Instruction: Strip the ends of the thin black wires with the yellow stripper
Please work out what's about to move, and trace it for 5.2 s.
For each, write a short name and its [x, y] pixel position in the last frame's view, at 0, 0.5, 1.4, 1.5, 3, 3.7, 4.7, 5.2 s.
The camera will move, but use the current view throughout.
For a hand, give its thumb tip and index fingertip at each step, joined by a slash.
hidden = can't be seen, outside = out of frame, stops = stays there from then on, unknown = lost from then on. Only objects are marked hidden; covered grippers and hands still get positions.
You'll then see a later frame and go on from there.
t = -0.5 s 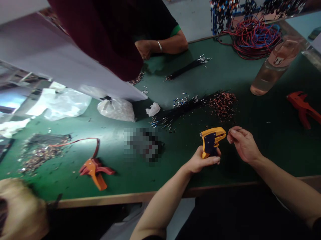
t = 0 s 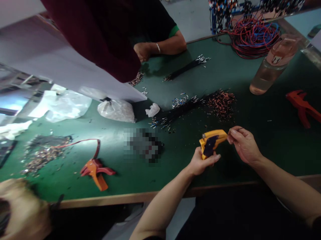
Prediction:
yellow and navy wire stripper: [211, 143] [191, 133] [193, 133] [194, 133] [206, 139] [204, 139] [202, 138] [207, 139]
thin black wire: [243, 130] [248, 126] [250, 143] [254, 141] [253, 155] [252, 154] [254, 152] [246, 127]
left hand: [221, 156]/[213, 161] [205, 150]/[208, 141] [207, 150]/[211, 136] [207, 149]/[210, 135] [217, 157]/[218, 148] [217, 153]/[215, 151] [216, 149]/[210, 155] [216, 161]/[219, 149]
right hand: [227, 130]/[229, 135] [227, 129]/[229, 135] [221, 139]/[217, 141] [223, 138]/[219, 139] [220, 144]/[215, 145] [219, 143]/[214, 146] [222, 144]/[218, 146] [230, 128]/[227, 131]

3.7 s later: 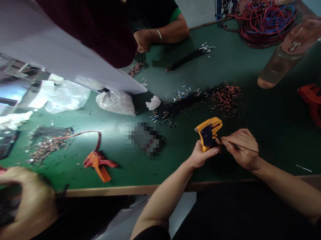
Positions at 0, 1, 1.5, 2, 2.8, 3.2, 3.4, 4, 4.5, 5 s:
yellow and navy wire stripper: [208, 135] [206, 134] [211, 135] [212, 137] [209, 135] [196, 130] [198, 130] [198, 128] [206, 131] [205, 132]
thin black wire: [260, 153] [263, 151] [254, 123] [244, 124] [248, 122] [252, 127] [252, 131] [263, 141] [256, 155] [256, 154]
left hand: [221, 150]/[219, 147] [220, 145]/[213, 151] [220, 158]/[223, 146] [222, 158]/[222, 151] [221, 153]/[216, 154] [210, 150]/[215, 136] [212, 150]/[217, 135] [213, 146]/[216, 131] [219, 150]/[220, 137] [219, 148]/[217, 144]
right hand: [224, 140]/[218, 142] [227, 140]/[223, 142] [237, 124]/[233, 127] [233, 123]/[231, 129] [235, 123]/[233, 128] [228, 130]/[227, 134] [225, 133]/[224, 137] [229, 134]/[226, 136] [224, 141]/[220, 145] [223, 141]/[220, 145]

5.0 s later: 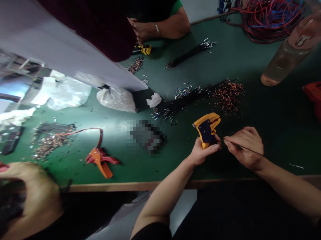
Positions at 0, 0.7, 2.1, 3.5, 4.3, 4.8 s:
yellow and navy wire stripper: [206, 130] [207, 128] [216, 138] [207, 129] [207, 131] [203, 130]
thin black wire: [259, 153] [266, 138] [249, 123] [265, 145] [258, 154] [266, 144]
left hand: [221, 146]/[219, 142] [221, 145]/[216, 145] [227, 154]/[219, 156] [221, 148]/[221, 135] [223, 147]/[218, 147] [219, 146]/[215, 146]
right hand: [225, 139]/[222, 144] [235, 134]/[232, 138] [238, 120]/[237, 126] [230, 136]/[227, 139] [226, 138]/[223, 143] [232, 136]/[229, 140]

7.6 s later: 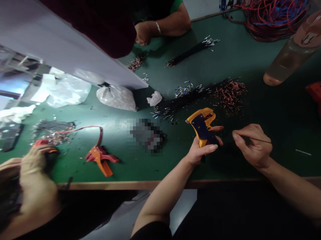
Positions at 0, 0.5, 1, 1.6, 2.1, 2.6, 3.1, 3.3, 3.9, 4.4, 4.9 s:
yellow and navy wire stripper: [201, 127] [210, 132] [209, 131] [209, 133] [200, 129] [175, 117] [182, 122] [180, 122] [177, 122] [173, 123] [177, 123]
thin black wire: [268, 142] [260, 156] [257, 158] [256, 159] [247, 148] [211, 130] [208, 139] [206, 138] [205, 137] [203, 139] [206, 141]
left hand: [217, 148]/[220, 130] [224, 154]/[224, 138] [224, 150]/[223, 142] [226, 148]/[216, 153] [217, 148]/[219, 139] [197, 130]/[197, 123] [194, 136]/[198, 127] [192, 135]/[197, 126] [191, 135]/[195, 126] [187, 136]/[192, 126] [189, 137]/[195, 127]
right hand: [232, 135]/[229, 137] [228, 138]/[227, 144] [226, 141]/[225, 145] [225, 142]/[225, 146] [226, 136]/[224, 140] [229, 109]/[226, 109] [226, 104]/[227, 107] [227, 104]/[228, 107] [228, 101]/[226, 103] [226, 104]/[224, 105] [220, 93]/[220, 94]

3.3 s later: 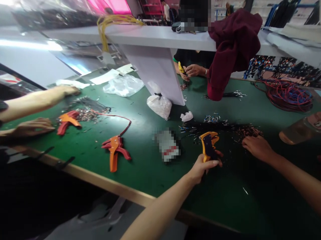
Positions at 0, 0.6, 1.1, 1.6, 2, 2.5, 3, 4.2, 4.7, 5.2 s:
yellow and navy wire stripper: [209, 147] [207, 146] [205, 145] [208, 146] [211, 149] [207, 147] [228, 160] hidden [240, 159] [246, 166]
thin black wire: [228, 170] [229, 169] [229, 170] [230, 173] [230, 177] [230, 175] [254, 175] [263, 174] [285, 190] [315, 206]
left hand: [218, 163]/[220, 155] [218, 162]/[219, 155] [216, 162]/[218, 153] [217, 163]/[220, 156] [220, 167]/[223, 160] [216, 163]/[220, 157] [238, 181]/[233, 168] unknown
right hand: [244, 144]/[244, 147] [246, 142]/[244, 143] [243, 144]/[241, 144] [242, 133]/[240, 134] [222, 119]/[220, 119] [229, 169]/[226, 157] [245, 178]/[240, 173] [255, 171]/[245, 166] [271, 183]/[257, 176] [296, 192]/[280, 186]

